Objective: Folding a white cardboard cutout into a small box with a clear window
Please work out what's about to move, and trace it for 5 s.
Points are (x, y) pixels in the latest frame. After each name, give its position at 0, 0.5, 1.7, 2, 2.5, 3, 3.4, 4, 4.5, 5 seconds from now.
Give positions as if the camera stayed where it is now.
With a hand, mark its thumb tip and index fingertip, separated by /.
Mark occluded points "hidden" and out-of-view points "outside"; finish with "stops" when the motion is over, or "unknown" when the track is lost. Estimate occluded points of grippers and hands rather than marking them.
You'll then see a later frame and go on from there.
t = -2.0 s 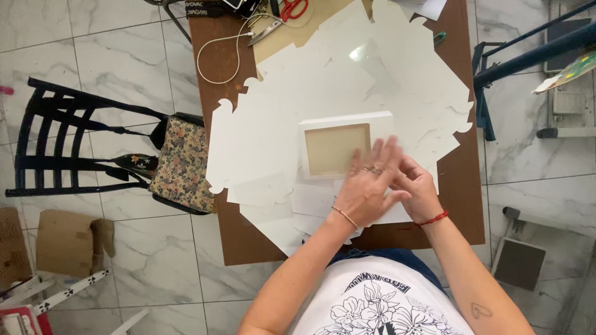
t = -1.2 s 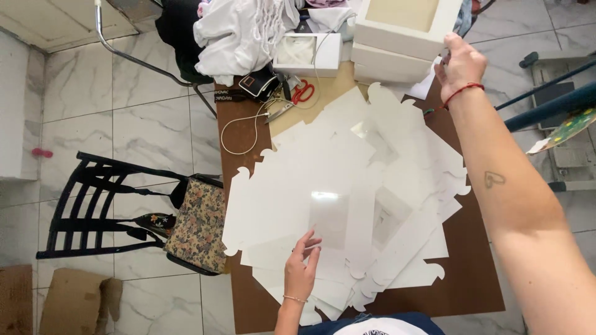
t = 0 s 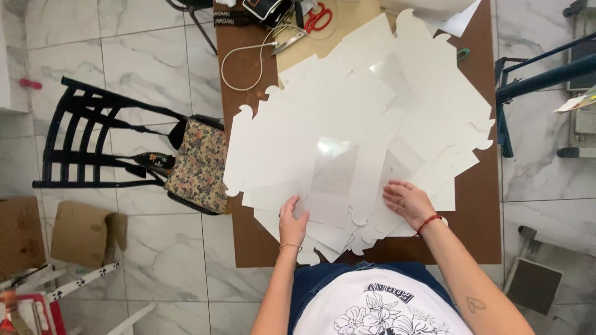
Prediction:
white cardboard box cutout with clear window: (307, 158) (311, 168) (375, 174) (362, 171) (370, 170) (399, 243) (372, 167) (355, 164) (340, 168) (336, 155)
left hand: (307, 213)/(298, 198) (304, 221)/(300, 205) (341, 213)/(327, 185) (310, 196)/(306, 197) (318, 206)/(314, 211) (313, 237)/(276, 202) (286, 153)/(270, 142) (347, 240)/(355, 227) (329, 226)/(338, 225) (326, 200)/(320, 183)
right hand: (391, 186)/(392, 181) (378, 192)/(382, 195) (471, 199)/(479, 193) (461, 199)/(474, 205) (468, 197)/(473, 184) (522, 140)/(523, 142) (435, 196)/(450, 183) (390, 239)/(395, 234) (394, 226)/(377, 204) (370, 198)/(381, 180)

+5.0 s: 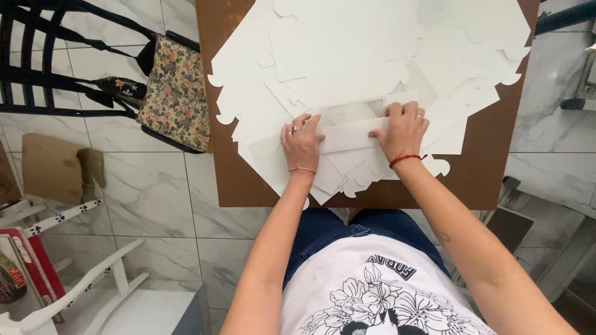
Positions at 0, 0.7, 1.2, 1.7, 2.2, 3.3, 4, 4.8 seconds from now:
white cardboard box cutout with clear window: (345, 74) (342, 84) (353, 110) (353, 111) (354, 113) (351, 107) (347, 95) (395, 117)
left hand: (322, 138)/(317, 117) (332, 163)/(318, 140) (307, 167)/(299, 158) (316, 175)/(282, 145) (318, 171)/(294, 146) (307, 133)/(302, 120) (348, 151)/(324, 126) (338, 136)/(295, 95)
right hand: (372, 138)/(389, 116) (380, 156)/(404, 127) (417, 154)/(406, 154) (401, 163)/(406, 155) (383, 180)/(407, 146) (397, 127)/(405, 115) (363, 145)/(365, 116) (523, 109)/(480, 104)

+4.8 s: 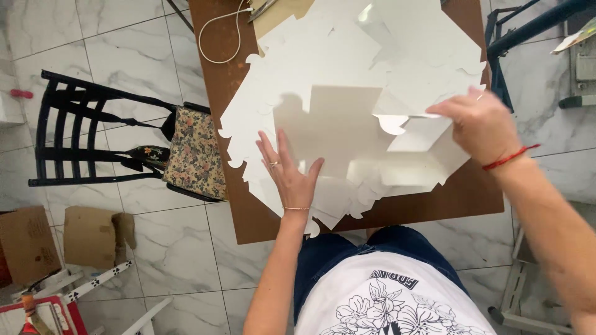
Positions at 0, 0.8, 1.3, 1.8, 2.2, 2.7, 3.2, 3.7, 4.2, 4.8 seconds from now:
white cardboard box cutout with clear window: (368, 135) (349, 123) (348, 116) (350, 118) (350, 117) (348, 111) stops
left hand: (322, 157)/(281, 130) (327, 185)/(322, 188) (332, 191)/(326, 178) (340, 196)/(343, 180) (337, 186)/(336, 180) (328, 157)/(319, 156) (312, 168)/(301, 169) (340, 164)/(323, 142) (320, 172)/(337, 146) (396, 167)/(377, 143)
right hand: (467, 110)/(431, 112) (394, 177)/(404, 174) (394, 180)/(395, 162) (396, 184)/(386, 173) (389, 185)/(386, 171) (381, 145)/(389, 142) (403, 149)/(412, 149) (357, 152)/(377, 133) (379, 153)/(371, 143) (382, 184)/(390, 176)

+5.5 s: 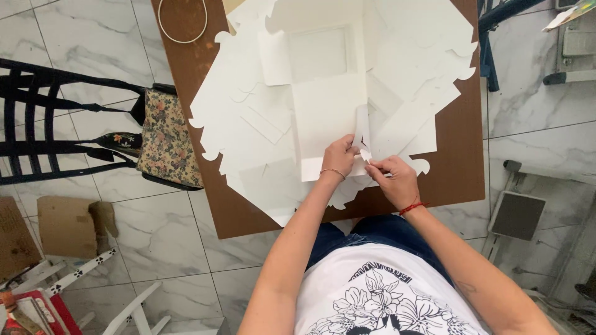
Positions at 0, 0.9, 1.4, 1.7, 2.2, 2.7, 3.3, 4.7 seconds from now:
white cardboard box cutout with clear window: (329, 98) (329, 97) (326, 97) (318, 96) (313, 95) (301, 125) (313, 132) (342, 167)
left hand: (354, 149)/(358, 140) (289, 141)/(302, 132) (312, 147)/(314, 155) (331, 148)/(333, 146) (332, 153)/(331, 152) (300, 195)/(314, 190) (349, 169)/(349, 160) (372, 182)/(372, 183)
right hand: (369, 165)/(371, 162) (333, 163)/(342, 164) (324, 180)/(329, 182) (335, 174)/(340, 179) (329, 160)/(336, 164) (386, 127)/(388, 133) (349, 128)/(350, 129) (362, 202)/(380, 200)

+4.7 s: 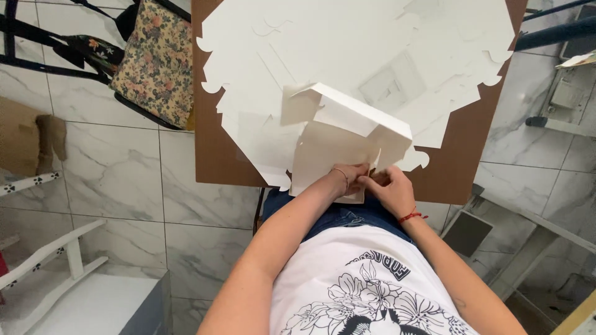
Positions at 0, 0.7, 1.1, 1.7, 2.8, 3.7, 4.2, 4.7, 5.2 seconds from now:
white cardboard box cutout with clear window: (346, 141) (350, 151) (349, 154) (346, 159) (341, 160) (342, 161) (338, 152) (333, 149) (338, 139)
left hand: (368, 166)/(367, 167) (374, 178)/(369, 174) (370, 171)/(364, 172) (376, 176)/(368, 170) (365, 174)/(354, 170) (369, 172)/(357, 163) (301, 164)/(303, 151) (281, 157)/(286, 153) (282, 147)/(281, 137)
right hand: (363, 179)/(380, 181) (368, 175)/(381, 179) (379, 169)/(385, 159) (382, 171)/(384, 164) (371, 183)/(382, 173) (378, 178)/(385, 177) (416, 174)/(411, 169) (323, 147)/(314, 129) (320, 117)/(320, 118)

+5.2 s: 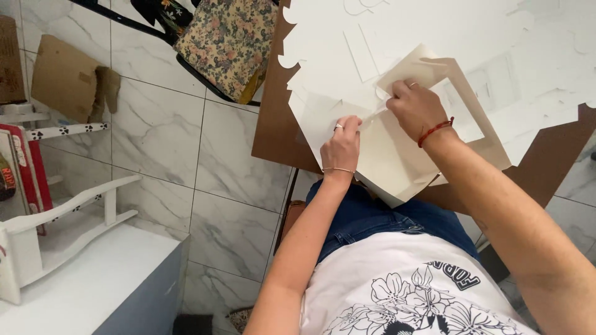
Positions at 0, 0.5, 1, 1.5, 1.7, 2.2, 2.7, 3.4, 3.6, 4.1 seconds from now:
white cardboard box cutout with clear window: (419, 135) (421, 140) (423, 142) (415, 145) (415, 146) (422, 148) (423, 149) (428, 140) stops
left hand: (357, 134)/(360, 123) (359, 139)/(362, 132) (366, 135)/(362, 141) (350, 148)/(352, 147) (355, 144)/(357, 148) (364, 138)/(363, 143) (365, 138)/(370, 133) (361, 129)/(364, 130) (369, 126)/(372, 130) (373, 124)/(367, 124)
right hand: (401, 109)/(400, 110) (400, 117)/(402, 122) (401, 114)/(400, 121) (388, 123)/(392, 129) (388, 126)/(390, 130) (397, 127)/(397, 129) (397, 126)/(394, 129) (404, 112)/(399, 111) (399, 115)/(396, 113) (399, 109)/(387, 108)

